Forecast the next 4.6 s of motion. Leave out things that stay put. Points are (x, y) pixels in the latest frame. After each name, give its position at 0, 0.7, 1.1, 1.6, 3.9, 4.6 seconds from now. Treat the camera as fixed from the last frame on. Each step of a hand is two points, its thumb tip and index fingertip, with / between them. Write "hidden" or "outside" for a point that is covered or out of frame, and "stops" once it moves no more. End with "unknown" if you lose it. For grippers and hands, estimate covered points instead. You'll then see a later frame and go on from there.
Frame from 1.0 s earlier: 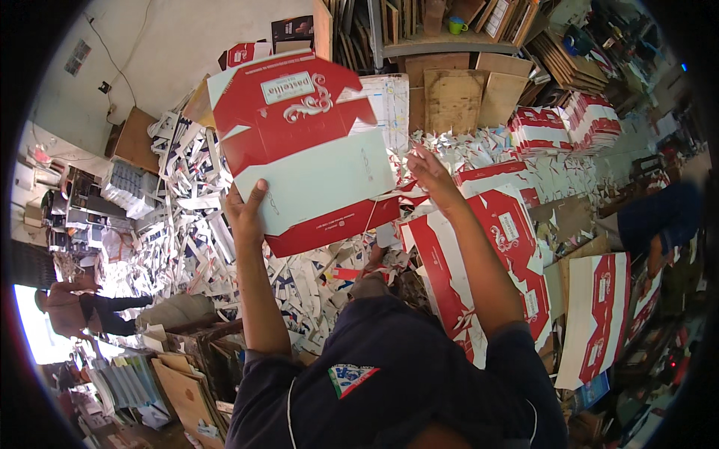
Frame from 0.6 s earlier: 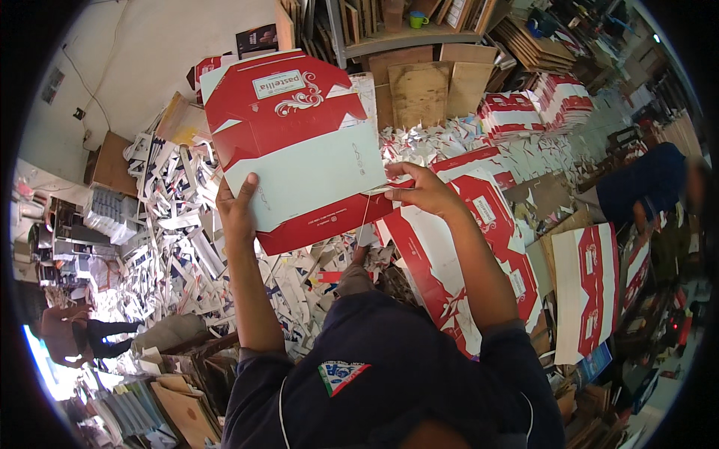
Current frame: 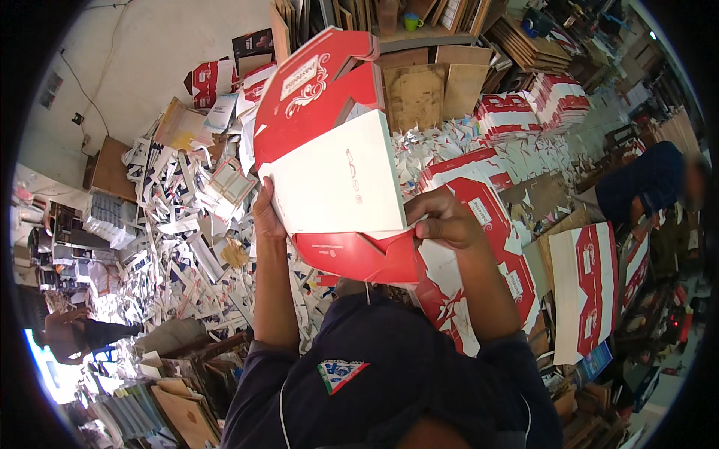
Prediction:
stack of red and white die-cut box blanks: (331, 166) (406, 136) (461, 211) (469, 211) (470, 230) (390, 166)
left hand: (262, 179)/(273, 167) (341, 172)/(351, 161) (438, 234)/(425, 234) (516, 257)/(516, 241) (483, 239)/(491, 221) (355, 146)/(346, 123)
right hand: (420, 226)/(405, 224) (483, 214)/(481, 192) (507, 255)/(510, 241) (509, 262)/(511, 247) (521, 250)/(513, 247) (556, 221)/(554, 217)

